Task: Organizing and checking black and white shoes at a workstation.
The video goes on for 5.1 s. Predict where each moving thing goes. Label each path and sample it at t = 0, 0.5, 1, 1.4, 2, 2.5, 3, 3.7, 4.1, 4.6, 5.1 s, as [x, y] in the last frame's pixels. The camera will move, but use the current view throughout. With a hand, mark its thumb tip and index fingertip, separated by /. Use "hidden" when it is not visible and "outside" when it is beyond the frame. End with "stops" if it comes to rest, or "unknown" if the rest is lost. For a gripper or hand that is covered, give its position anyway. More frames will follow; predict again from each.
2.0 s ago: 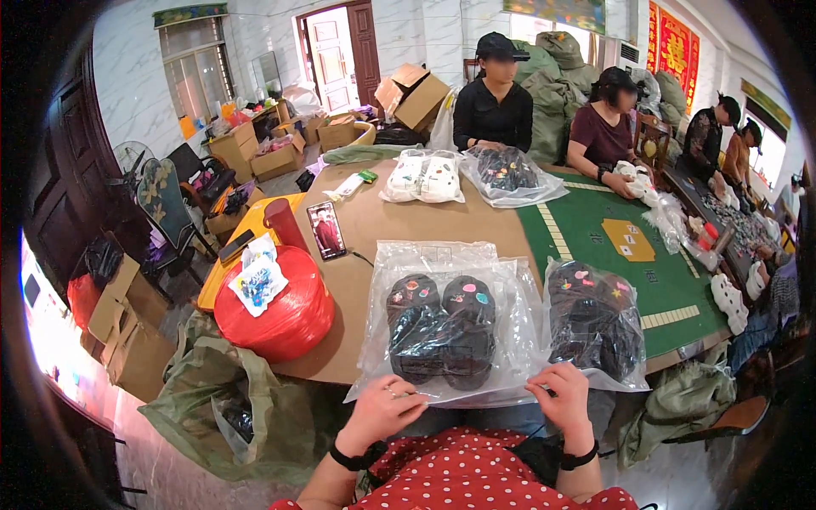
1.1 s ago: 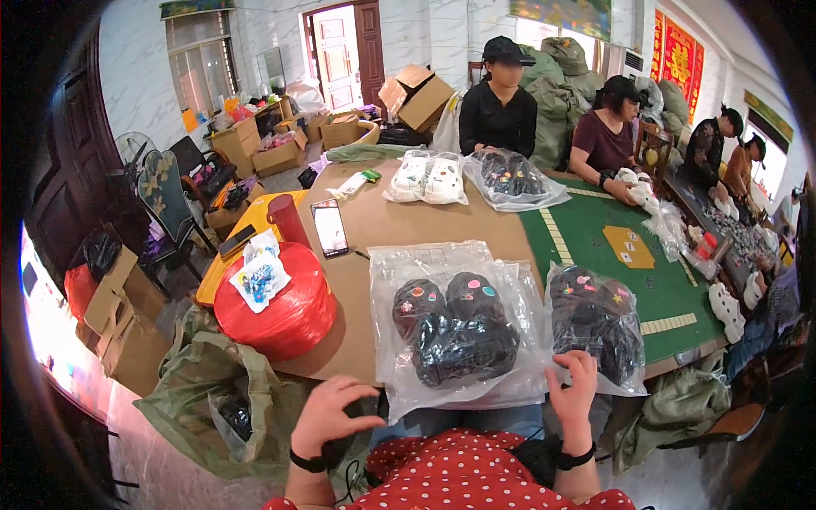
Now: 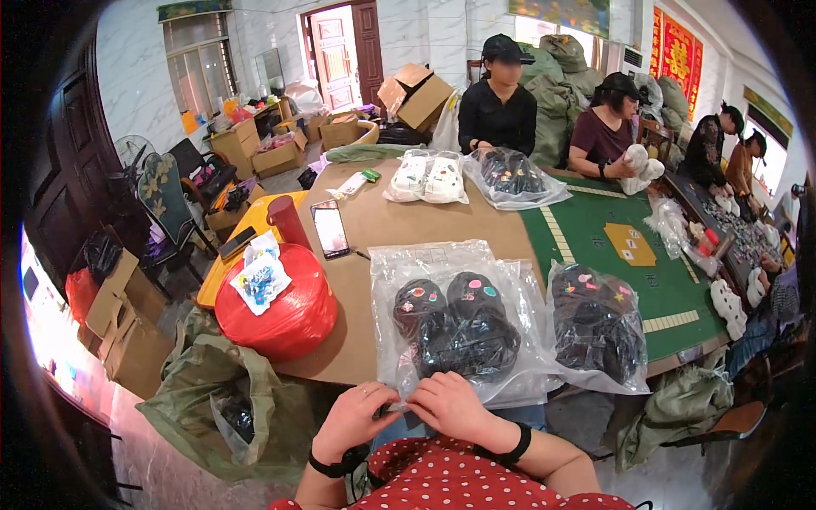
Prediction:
left hand: [397, 412]/[392, 405] [392, 415]/[388, 405] [391, 412]/[384, 405] [367, 402]/[363, 400] [361, 399]/[353, 396] [365, 404]/[358, 398] [430, 415]/[433, 397] [426, 401]/[429, 393] [423, 390]/[421, 381] [415, 368]/[384, 321] [420, 367]/[382, 326]
right hand: [412, 409]/[415, 401] [409, 408]/[409, 400] [397, 412]/[396, 400] [426, 404]/[426, 395] [525, 388]/[529, 382] [540, 384]/[544, 378] [475, 423]/[471, 411] [469, 437]/[465, 423] [469, 443]/[466, 431] [500, 358]/[520, 325] [477, 359]/[515, 322]

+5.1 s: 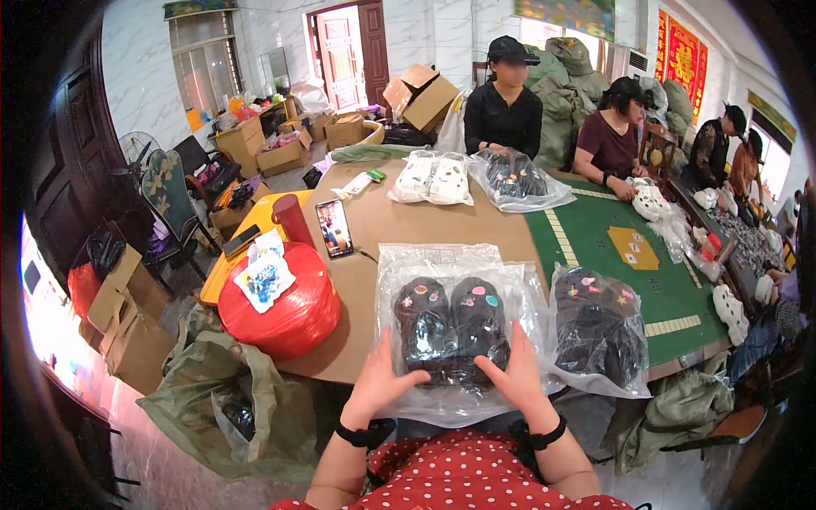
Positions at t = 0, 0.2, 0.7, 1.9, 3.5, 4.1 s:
left hand: [423, 368]/[386, 326] [413, 342]/[388, 329] [424, 368]/[399, 333] [421, 375]/[394, 338] [417, 352]/[408, 333] [417, 349]/[406, 334]
right hand: [480, 360]/[517, 324] [486, 350]/[517, 327] [487, 369]/[508, 338] [486, 377]/[511, 340] [490, 353]/[505, 335] [490, 352]/[503, 334]

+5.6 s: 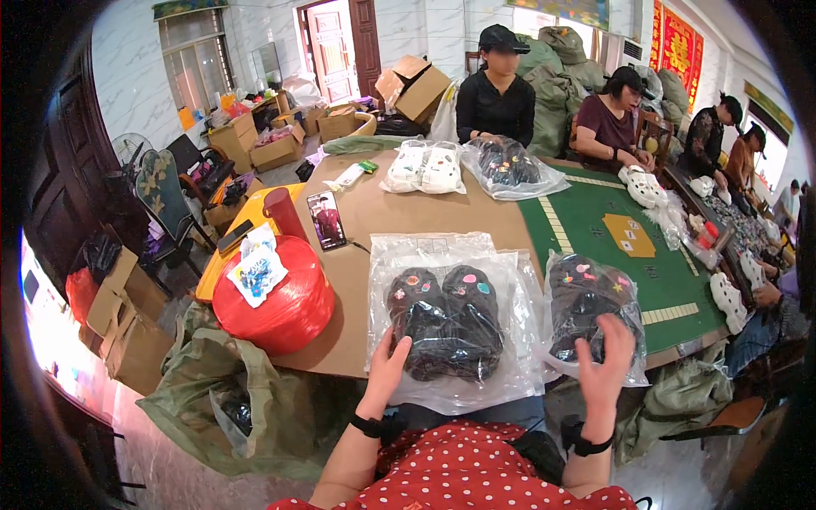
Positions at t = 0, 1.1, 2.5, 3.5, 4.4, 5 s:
bagged pair of black clogs: [445, 324] [444, 325] [443, 327] [432, 328] [444, 326] [389, 340]
bagged pair of black clogs: [594, 312] [591, 312] [549, 324] stops
white clog with charms: [641, 187] [641, 187] [641, 187] [558, 186] [528, 215] [516, 265]
white clog with charms: hidden [653, 178] [653, 178] [590, 219] [596, 217] [570, 241]
left hand: [407, 338]/[396, 325] [398, 338]/[389, 325] [391, 350]/[388, 332] [398, 362]/[393, 353] [406, 344]/[402, 337] [329, 350]/[345, 339]
right hand: [581, 345]/[604, 321] [606, 346]/[643, 323] [603, 265]/[612, 257] [565, 198]/[585, 189] [582, 223]/[576, 217] [581, 257]/[573, 252]

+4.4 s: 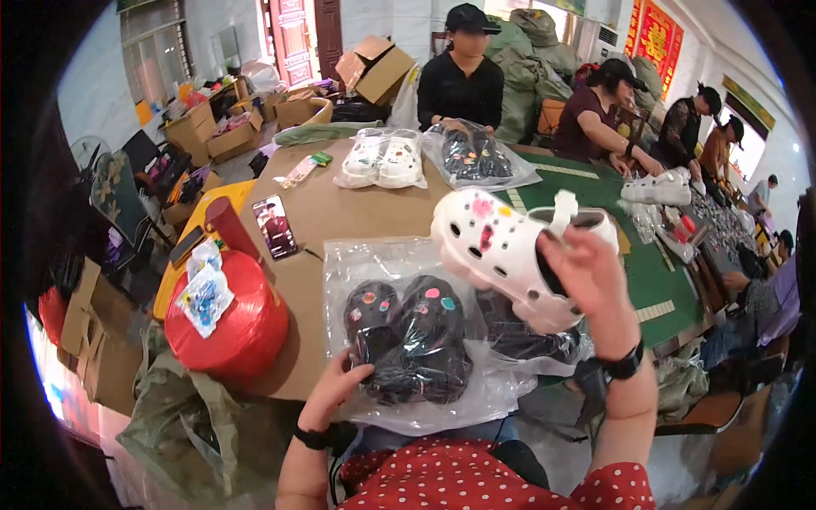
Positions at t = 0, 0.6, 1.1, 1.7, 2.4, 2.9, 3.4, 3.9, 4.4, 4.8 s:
bagged pair of black clogs: [408, 342] [349, 372] [138, 415] [194, 412] hidden hidden hidden hidden hidden hidden
white clog with charms: [507, 255] [498, 281] [504, 275] [503, 275] [504, 278] [493, 283] [480, 288] [361, 323] [350, 348] [352, 350]
white clog with charms: [580, 232] [548, 254] [550, 251] [550, 249] [550, 249] [544, 252] [542, 261] [456, 316] [400, 361] [407, 346]
left hand: [369, 365]/[365, 354] [286, 387]/[302, 371] [111, 454]/[112, 442] [162, 402]/[170, 402] [221, 414]/[216, 399] [213, 423]/[208, 409] [246, 407]/[211, 376] [381, 372]/[317, 309] [353, 360]/[320, 325] [347, 365]/[318, 329]
right hand: [563, 238]/[556, 228] [559, 270]/[550, 263] [566, 262]/[550, 246] [571, 262]/[553, 246] [570, 260]/[552, 245] [566, 265]/[549, 250] [546, 262]/[532, 256] [424, 311]/[425, 285] [428, 364]/[420, 365] [406, 360]/[422, 349]

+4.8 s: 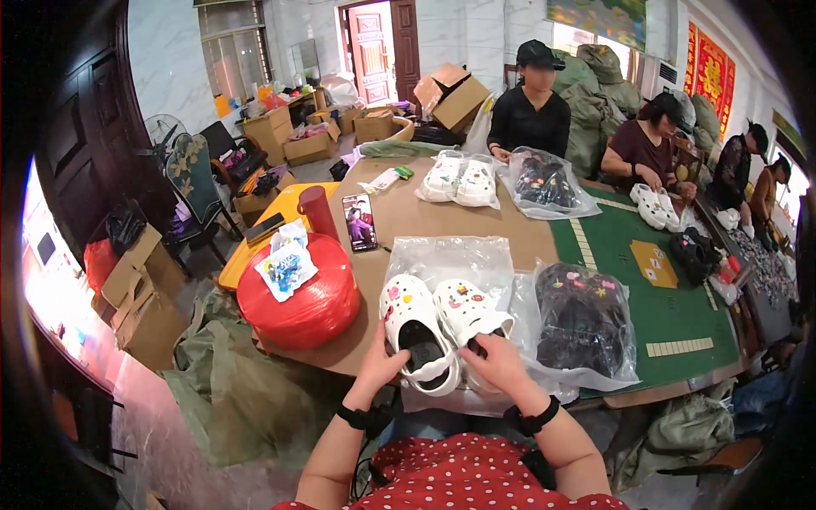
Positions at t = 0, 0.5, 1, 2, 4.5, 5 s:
white clog with charms: [418, 331] [431, 321] [437, 316] [443, 348] hidden hidden
white clog with charms: [472, 326] [493, 298] [493, 311] [499, 328] hidden hidden
clear plastic bag: [453, 274] [453, 274] [455, 283] [446, 289] [457, 323] [443, 323]
left hand: [406, 353]/[384, 318] [415, 329]/[396, 301] [417, 335]/[409, 322] [421, 383]/[421, 367] [428, 385]/[427, 385] [404, 383]/[417, 376]
right hand: [463, 353]/[478, 346] [488, 324]/[499, 327] [456, 327]/[483, 328] [464, 351]/[486, 349] unknown

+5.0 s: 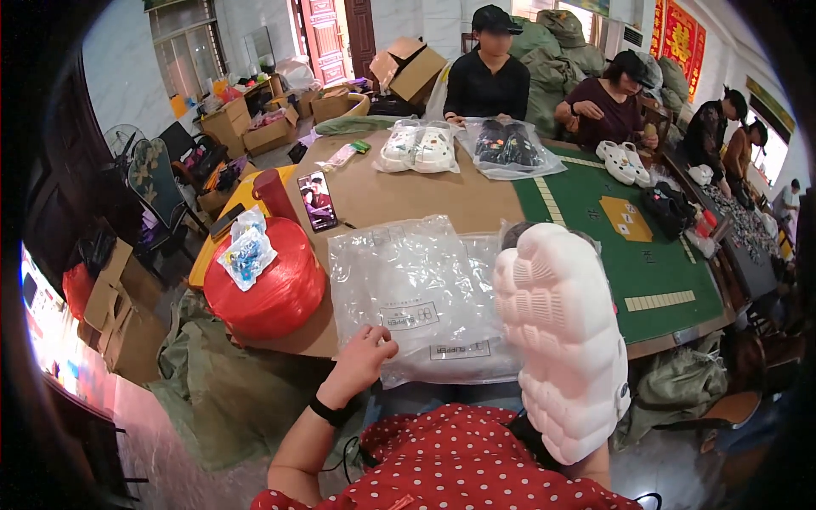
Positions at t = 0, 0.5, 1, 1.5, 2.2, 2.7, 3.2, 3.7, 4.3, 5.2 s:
white clog with charms: hidden [479, 358] [426, 377] [436, 359] [424, 378] [425, 367] [408, 370] stops
white clog with charms: hidden hidden [472, 339] [496, 334] [480, 339] [482, 333] [464, 344] [464, 346] stops
clear plastic bag: [402, 287] [406, 263] stops
left hand: [383, 357]/[395, 349] [418, 351]/[422, 312] [382, 315]/[383, 294] [372, 324]/[382, 312] [393, 309]/[404, 293] [381, 323]/[396, 311] [391, 322]/[403, 307] [388, 326]/[398, 312] [401, 321]/[402, 297] [390, 312]/[391, 306]

